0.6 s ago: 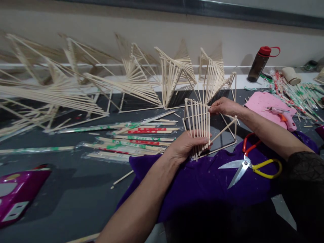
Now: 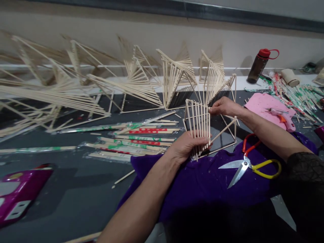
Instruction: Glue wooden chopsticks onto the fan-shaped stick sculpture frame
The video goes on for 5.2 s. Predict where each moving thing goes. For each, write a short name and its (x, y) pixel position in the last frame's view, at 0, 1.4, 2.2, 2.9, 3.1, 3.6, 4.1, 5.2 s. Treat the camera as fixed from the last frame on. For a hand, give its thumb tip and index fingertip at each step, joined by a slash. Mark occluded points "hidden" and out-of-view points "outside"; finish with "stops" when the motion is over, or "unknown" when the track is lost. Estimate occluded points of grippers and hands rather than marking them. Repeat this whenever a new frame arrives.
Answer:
pink hot glue gun: (282, 116) (282, 116) (282, 116) (282, 116) (282, 116) (282, 116) (289, 111) (296, 99)
left hand: (212, 142)/(210, 138) (213, 141)/(211, 138) (213, 138)/(212, 135) (217, 136)/(216, 135) stops
right hand: (208, 111)/(213, 115) (212, 106)/(209, 108) (252, 103)/(257, 112) (238, 151)/(246, 158) (251, 153)/(255, 157) (285, 122)/(288, 121) (290, 116)/(289, 121) (296, 108)/(297, 112)

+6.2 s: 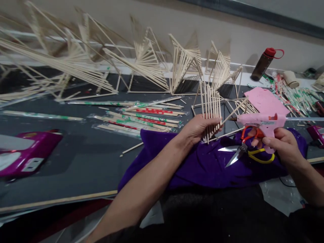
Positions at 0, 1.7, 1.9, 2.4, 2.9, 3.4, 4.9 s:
pink hot glue gun: (262, 123) hidden (259, 131) (255, 133) (252, 134) stops

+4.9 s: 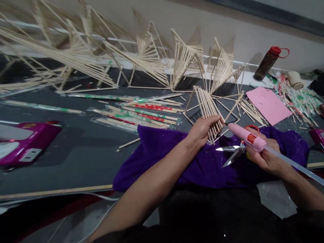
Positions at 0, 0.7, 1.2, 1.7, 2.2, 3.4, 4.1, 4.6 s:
pink hot glue gun: (250, 138) (255, 136) (255, 137) (270, 129) (283, 113) (280, 118) stops
right hand: (248, 147)/(243, 129) (250, 146)/(245, 128) (250, 146)/(247, 129) (265, 140)/(261, 139) (282, 113)/(282, 119) (221, 123)/(223, 127) (221, 125)/(220, 126) (226, 124)/(228, 130)

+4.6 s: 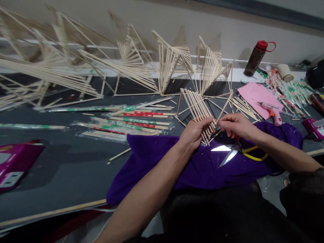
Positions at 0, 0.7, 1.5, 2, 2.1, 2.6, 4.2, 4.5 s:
pink hot glue gun: (272, 111) (272, 111) (272, 111) (272, 111) (272, 111) (272, 111) (283, 100) (291, 93)
left hand: (216, 118)/(214, 121) (209, 114)/(205, 115) (197, 108)/(195, 108) (199, 114)/(196, 113) (200, 116)/(199, 116) (198, 123)/(198, 120) (199, 120)/(197, 117) (200, 120)/(197, 118)
right hand: (218, 124)/(222, 130) (231, 118)/(234, 120) (237, 116)/(238, 117) (228, 108)/(228, 111) (222, 103)/(219, 104) (213, 101)/(210, 102) (281, 109)/(283, 110) (284, 104)/(284, 104)

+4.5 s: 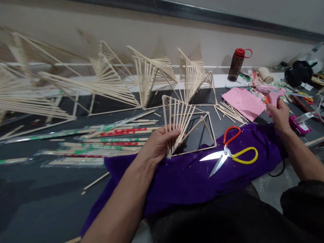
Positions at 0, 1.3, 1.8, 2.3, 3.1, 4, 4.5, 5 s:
pink hot glue gun: (271, 95) (217, 105) (217, 105) (217, 105) (246, 92) (250, 108) stops
right hand: (267, 105)/(267, 105) (218, 110)/(218, 115) (217, 110)/(219, 116) (217, 111)/(219, 116) (246, 97)/(247, 102) (238, 119)/(237, 120) (238, 115)/(237, 117) (235, 113)/(231, 109)

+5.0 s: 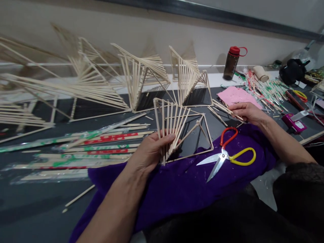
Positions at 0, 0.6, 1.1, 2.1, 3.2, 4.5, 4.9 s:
wooden chopstick: (228, 110) (226, 98) (202, 103) (194, 118) (189, 127) stops
right hand: (232, 114)/(228, 110) (237, 106)/(235, 105) (205, 93)/(209, 94) (194, 103)/(193, 99) (187, 104)/(196, 105) (193, 110)/(193, 112) (191, 112)/(191, 113)

